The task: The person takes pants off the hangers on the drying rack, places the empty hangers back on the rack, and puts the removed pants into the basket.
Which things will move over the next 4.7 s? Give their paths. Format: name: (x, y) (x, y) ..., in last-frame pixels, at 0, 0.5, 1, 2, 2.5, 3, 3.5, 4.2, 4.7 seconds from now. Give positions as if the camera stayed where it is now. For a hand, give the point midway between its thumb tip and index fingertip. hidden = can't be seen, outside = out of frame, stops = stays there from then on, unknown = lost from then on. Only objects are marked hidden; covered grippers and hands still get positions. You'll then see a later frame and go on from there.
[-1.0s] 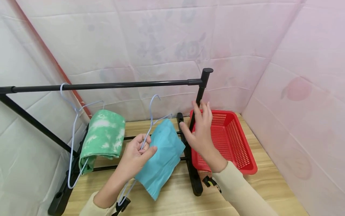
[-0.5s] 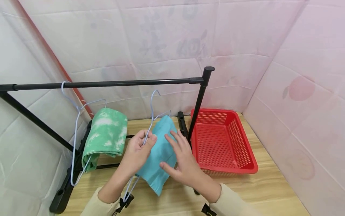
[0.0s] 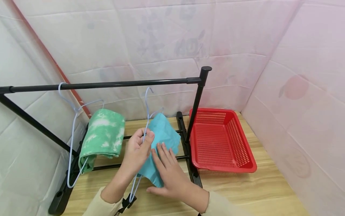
turquoise folded pants: (161, 146) (162, 139) stops
left hand: (157, 136) (159, 136) (159, 137) (150, 140) (151, 139) (150, 141) stops
right hand: (154, 172) (152, 166) (159, 161) (164, 158) (169, 156) (169, 154) (170, 150) (170, 148) (169, 146)

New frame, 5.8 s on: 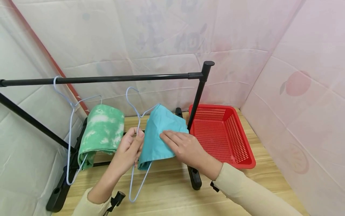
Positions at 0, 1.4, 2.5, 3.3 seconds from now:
turquoise folded pants: (161, 133) (158, 136) (161, 138) (174, 149)
right hand: (169, 139) (173, 132) (183, 125) (196, 123)

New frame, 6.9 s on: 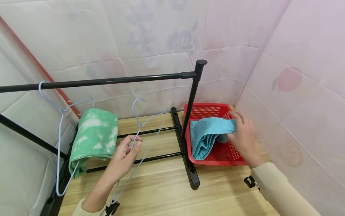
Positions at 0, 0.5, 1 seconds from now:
right hand: (236, 122) (242, 132) (237, 128)

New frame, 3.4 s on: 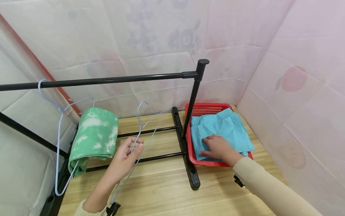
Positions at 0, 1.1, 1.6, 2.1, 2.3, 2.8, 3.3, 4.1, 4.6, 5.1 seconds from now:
turquoise folded pants: (222, 131) (218, 132) (218, 133) (219, 133) (219, 133) (217, 134) (215, 135) (212, 138) (212, 137) hidden
right hand: (208, 148) (210, 148) (213, 150) (216, 153) (211, 149) (211, 152) (217, 145) (215, 142) (210, 140) unknown

